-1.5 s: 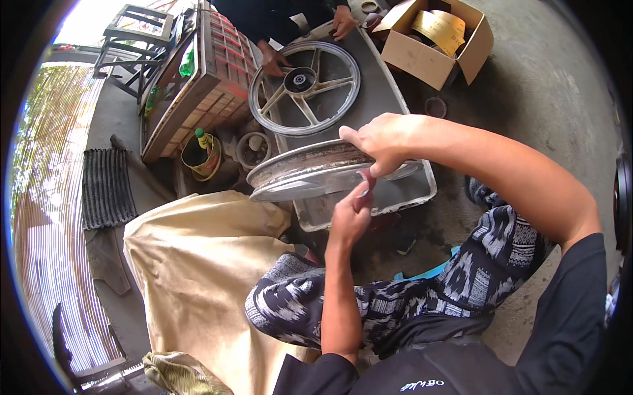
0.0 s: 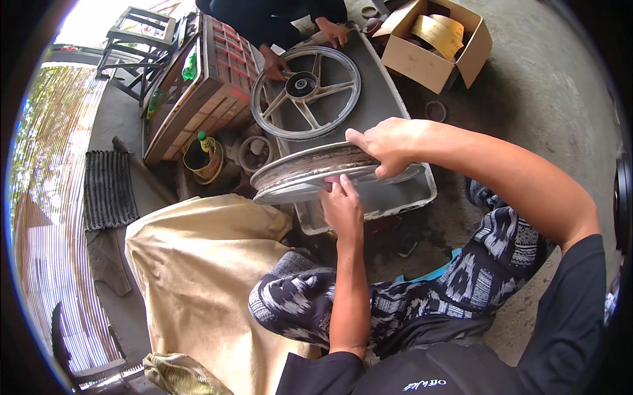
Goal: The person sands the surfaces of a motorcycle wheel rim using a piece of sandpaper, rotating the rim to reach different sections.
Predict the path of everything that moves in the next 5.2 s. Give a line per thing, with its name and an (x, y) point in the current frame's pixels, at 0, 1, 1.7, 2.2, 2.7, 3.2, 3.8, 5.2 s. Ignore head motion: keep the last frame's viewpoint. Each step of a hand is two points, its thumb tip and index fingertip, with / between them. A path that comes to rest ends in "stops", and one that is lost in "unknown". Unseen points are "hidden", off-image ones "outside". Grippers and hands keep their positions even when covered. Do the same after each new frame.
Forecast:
silver motorcycle wheel rim: (336, 175) (336, 167) (332, 165) (334, 164) (331, 168) (318, 181) stops
reddish piece of sandpaper: (333, 184) hidden (344, 170) (340, 169) (359, 174) (333, 175) (342, 170) (344, 174)
left hand: (345, 176)/(339, 176) (344, 179)/(341, 170) (350, 185)/(350, 173) (352, 182)/(349, 171) (359, 188)/(357, 176) (347, 183)/(344, 181) (358, 183)/(353, 172) (358, 185)/(350, 180)

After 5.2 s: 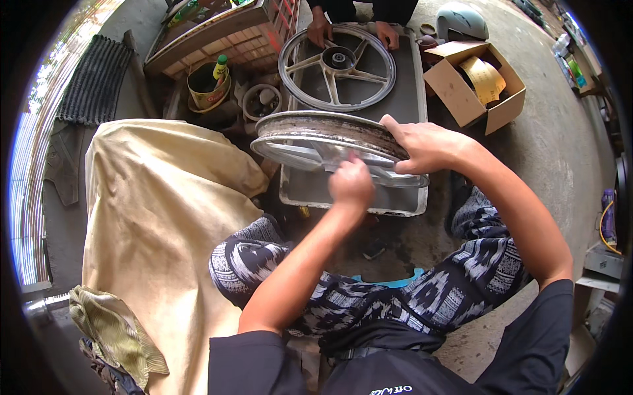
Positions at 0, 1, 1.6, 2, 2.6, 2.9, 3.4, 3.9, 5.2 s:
silver motorcycle wheel rim: (338, 148) (338, 148) (341, 146) (339, 142) (348, 138) (349, 139) (344, 141) stops
reddish piece of sandpaper: (352, 156) hidden (364, 153) (362, 145) (368, 141) (359, 139) (374, 150) (367, 151) (345, 145)
left hand: (362, 172)/(355, 164) (361, 169)/(356, 159) (370, 167)/(368, 161) (370, 167)/(366, 144) (370, 165)/(371, 153) (360, 158)/(361, 140) (373, 171)/(369, 142) (369, 176)/(368, 151) (358, 169)/(345, 145)
right hand: (401, 167)/(389, 124) (398, 167)/(388, 127) (399, 162)/(393, 125) (399, 156)/(393, 118) (405, 161)/(402, 115) (404, 159)/(397, 111) (401, 160)/(395, 116) (402, 163)/(395, 120) (403, 159)/(398, 113)

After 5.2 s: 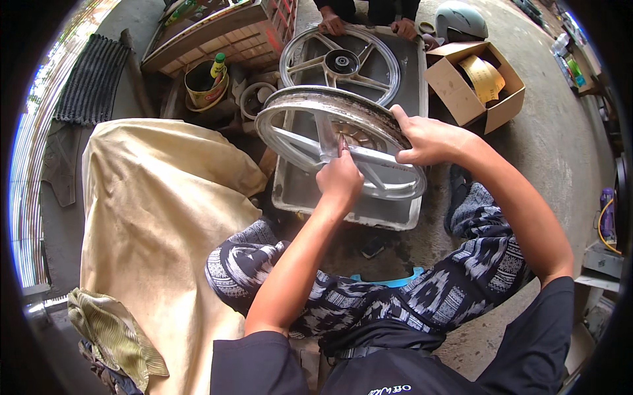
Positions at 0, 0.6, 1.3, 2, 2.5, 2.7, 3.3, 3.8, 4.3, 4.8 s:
silver motorcycle wheel rim: (341, 141) (339, 148) (344, 165) (363, 153) (351, 153) (354, 149) (346, 147) stops
reddish piece of sandpaper: (342, 144) (339, 150) hidden hidden hidden (359, 149) (376, 153) (350, 146) (363, 156) (346, 147)
left hand: (355, 168)/(342, 144) (350, 166)/(342, 153) (367, 178)/(364, 177) (366, 156)/(364, 143) (357, 162)/(352, 144) (364, 167)/(359, 142) (377, 174)/(376, 153) (361, 167)/(355, 154) (372, 180)/(366, 160) (358, 168)/(349, 158)
right hand: (401, 158)/(396, 112) (403, 171)/(395, 122) (399, 189)/(396, 149) (384, 159)/(390, 127) (391, 187)/(390, 126) (398, 175)/(389, 120) (397, 164)/(379, 114) (394, 165)/(376, 115) (399, 173)/(380, 125) (396, 167)/(375, 118)

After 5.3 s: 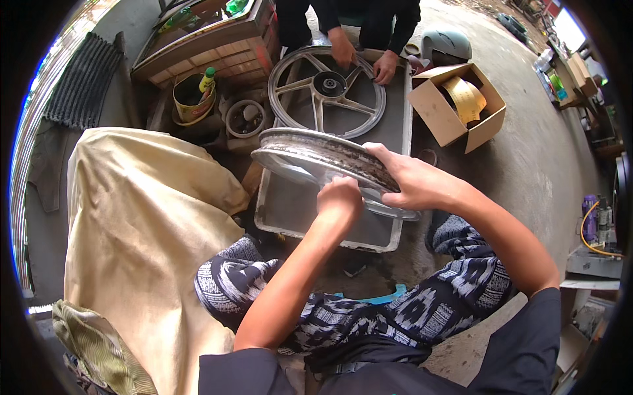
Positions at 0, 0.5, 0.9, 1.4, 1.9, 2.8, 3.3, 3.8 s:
reddish piece of sandpaper: (333, 168) (334, 169) (333, 166) (359, 179) (338, 170) (347, 174) (361, 175) (337, 170)
left hand: (354, 195)/(349, 188) (342, 192)/(333, 175) (346, 191)/(333, 168) (369, 203)/(360, 180) (347, 194)/(337, 167) (358, 193)/(349, 179) (367, 195)/(361, 179) (351, 193)/(338, 168)
right hand: (388, 196)/(369, 148) (386, 190)/(367, 140) (384, 183)/(363, 135) (393, 190)/(372, 143) (393, 185)/(369, 142) (392, 185)/(367, 140) (397, 184)/(372, 141) (395, 178)/(370, 135)

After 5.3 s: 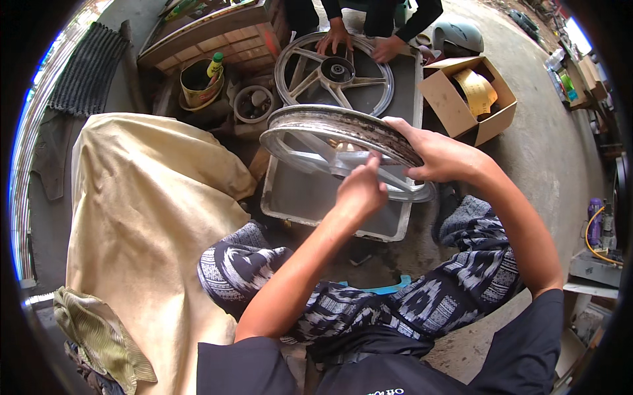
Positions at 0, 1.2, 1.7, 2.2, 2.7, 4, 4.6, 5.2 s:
silver motorcycle wheel rim: (345, 152) (344, 155) (341, 154) (343, 153) (343, 153) (336, 161) (358, 161) (401, 159)
reddish piece of sandpaper: (373, 158) (361, 160) (342, 155) (331, 152) (319, 154) (281, 125) (315, 106) (386, 96)
left hand: (381, 184)/(374, 152) (369, 179)/(361, 165) (351, 178)/(340, 161) (338, 168)/(334, 153) (329, 170)/(319, 148) (293, 129)/(308, 115) (323, 117)/(335, 102) (388, 104)/(401, 95)
right hand: (410, 174)/(385, 119) (405, 180)/(385, 127) (402, 177)/(387, 128) (389, 173)/(400, 140) (379, 176)/(395, 149) (346, 175)/(339, 169) (367, 195)/(351, 170) (402, 177)/(393, 155)

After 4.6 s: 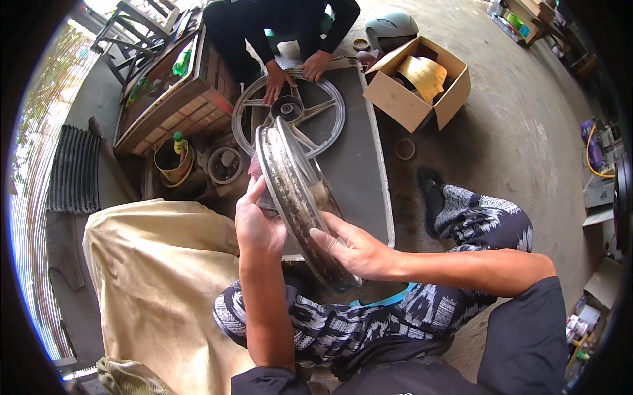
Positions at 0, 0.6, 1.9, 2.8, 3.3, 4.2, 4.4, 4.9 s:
silver motorcycle wheel rim: (305, 202) (348, 184) (357, 169) (359, 174) (348, 170) (341, 170) (343, 171) (346, 170)
reddish piece of sandpaper: (255, 168) (317, 130) (318, 225) (322, 160) (340, 182) (331, 180) (336, 178) (342, 179)
left hand: (264, 175)/(272, 156) (321, 138)/(332, 123) (327, 224)/(319, 223) (317, 171)/(304, 154) (339, 188)/(324, 168) (331, 182)/(307, 175) (337, 177)/(316, 173) (338, 177)/(304, 168)
right hand: (314, 232)/(303, 211) (348, 203)/(341, 183) (363, 141)/(353, 157) (376, 150)/(366, 155) (367, 148)/(336, 168) (351, 159)/(322, 164) (356, 159)/(324, 168) (363, 155)/(332, 160)

